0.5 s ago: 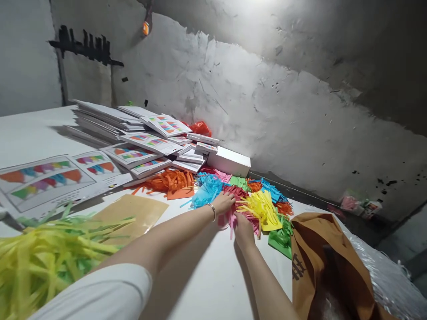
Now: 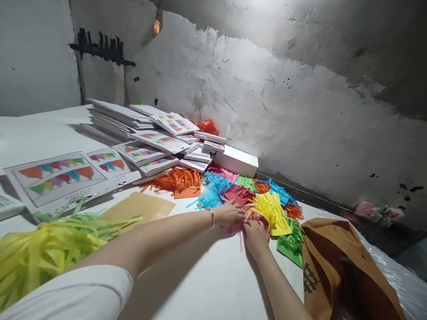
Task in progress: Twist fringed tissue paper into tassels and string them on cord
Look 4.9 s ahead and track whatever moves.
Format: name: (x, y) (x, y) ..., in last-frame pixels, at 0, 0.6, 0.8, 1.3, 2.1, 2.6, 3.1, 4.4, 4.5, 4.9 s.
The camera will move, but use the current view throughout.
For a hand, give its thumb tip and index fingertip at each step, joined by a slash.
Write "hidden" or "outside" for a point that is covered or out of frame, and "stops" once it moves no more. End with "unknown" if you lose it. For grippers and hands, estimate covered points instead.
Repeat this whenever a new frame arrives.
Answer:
stack of pink fringed tissue: (248, 220) (255, 224) (247, 222) (249, 221) (250, 219) (253, 220) (256, 219) (265, 201) (264, 218) (262, 222)
left hand: (240, 217)/(241, 211) (238, 229)/(238, 227) (243, 234)/(241, 231) (248, 234)/(247, 230) (249, 233)/(248, 229) (255, 229)/(253, 227) (253, 225)/(251, 223) (270, 194)/(269, 193) (270, 231)/(269, 222) outside
right hand: (242, 230)/(245, 227) (243, 234)/(246, 232) (247, 231)/(250, 230) (250, 233)/(252, 233) (252, 231)/(254, 232) (256, 227)/(257, 226) (255, 228)/(257, 228) unknown

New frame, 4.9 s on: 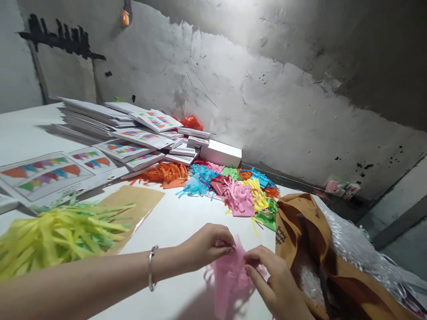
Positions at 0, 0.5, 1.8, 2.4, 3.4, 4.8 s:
pink fringed tissue sheet: (230, 271) outside outside outside outside outside
pink fringed tissue sheet: hidden hidden (110, 228) (181, 235) stops
left hand: (237, 253)/(234, 255) (204, 286)/(211, 286) (66, 211)/(69, 212) outside outside outside
right hand: (248, 265)/(243, 266) (212, 315)/outside outside outside outside outside

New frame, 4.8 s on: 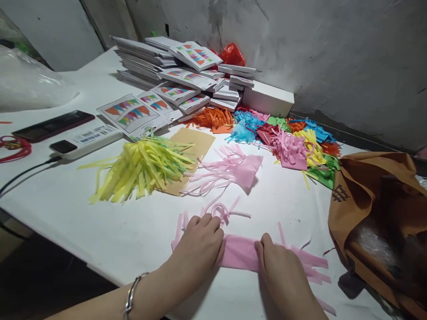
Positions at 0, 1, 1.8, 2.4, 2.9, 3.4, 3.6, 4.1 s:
pink fringed tissue sheet: (240, 252) (241, 270) (236, 268) (235, 273) (240, 271) (232, 273) (237, 271) (242, 272)
left hand: (219, 237)/(217, 248) (227, 273)/(226, 278) (216, 256)/(216, 261) (226, 267)/(219, 274) (224, 263)/(221, 271) (226, 266)/(224, 275) (226, 264)/(224, 273) (234, 273)/(227, 278)
right hand: (263, 245)/(262, 256) (254, 289)/(240, 276) (260, 260)/(257, 264) (255, 283)/(245, 285) (261, 271)/(253, 272) (245, 272)/(238, 284) (259, 278)/(248, 279) (257, 266)/(255, 278)

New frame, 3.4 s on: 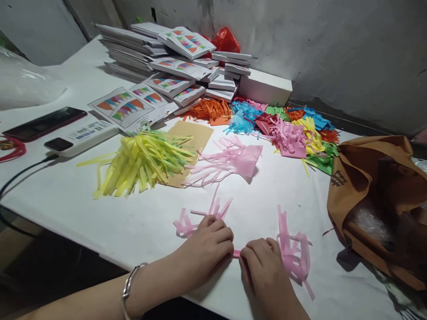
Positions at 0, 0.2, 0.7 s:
pink fringed tissue sheet: (238, 254) (242, 253) (246, 253)
left hand: (232, 249)/(230, 257) (231, 247)/(230, 255) (239, 255)/(233, 259)
right hand: (249, 253)/(244, 264) (263, 258)/(253, 259) (261, 247)/(259, 258)

